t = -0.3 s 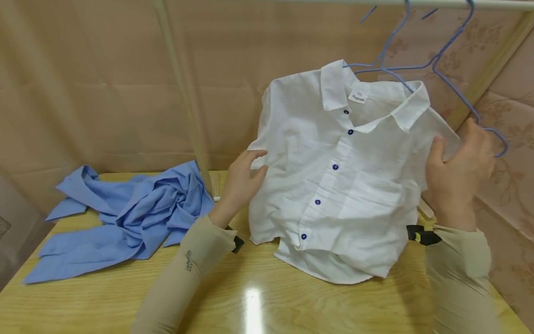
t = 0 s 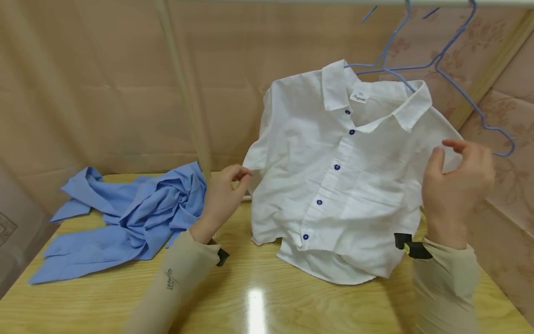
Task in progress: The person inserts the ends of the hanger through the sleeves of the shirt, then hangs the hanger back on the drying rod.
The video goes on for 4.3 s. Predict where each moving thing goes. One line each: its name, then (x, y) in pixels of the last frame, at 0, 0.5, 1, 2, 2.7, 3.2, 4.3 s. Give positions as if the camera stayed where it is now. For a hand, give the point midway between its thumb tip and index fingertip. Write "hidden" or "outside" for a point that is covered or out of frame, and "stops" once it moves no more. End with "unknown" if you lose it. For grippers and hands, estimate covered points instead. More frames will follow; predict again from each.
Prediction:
light blue shirt: (135, 216) (135, 216) (135, 216) (156, 215) (159, 216) (161, 216) (169, 204)
left hand: (252, 174) (216, 178) (187, 169) (159, 172) (167, 187) (166, 192) (160, 174)
right hand: (448, 143) (411, 152) (347, 157) (224, 199) (209, 207) (208, 208) (206, 191)

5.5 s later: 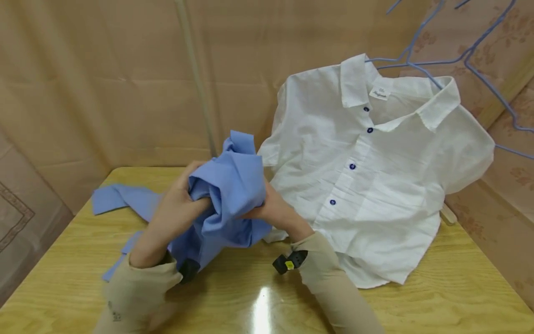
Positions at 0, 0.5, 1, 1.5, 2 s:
light blue shirt: (213, 209) (233, 200) (261, 182) (270, 172) (277, 168)
left hand: (216, 178) (232, 176) (249, 190) (230, 181) (234, 198)
right hand: (241, 189) (261, 171) (289, 162) (309, 162) (316, 160)

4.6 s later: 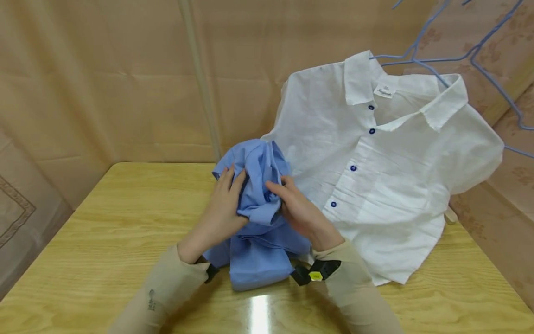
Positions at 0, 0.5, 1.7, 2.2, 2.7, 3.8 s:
light blue shirt: (259, 213) (260, 213) (250, 207) (242, 210) (243, 220) hidden
left hand: (248, 192) (266, 200) (214, 174) unknown
right hand: (269, 180) (271, 176) (299, 167) (270, 199) (270, 208) unknown

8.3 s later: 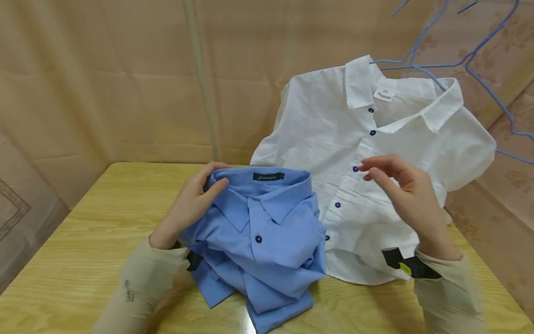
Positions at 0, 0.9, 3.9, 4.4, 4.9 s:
right hand: (367, 166) (508, 98) unknown

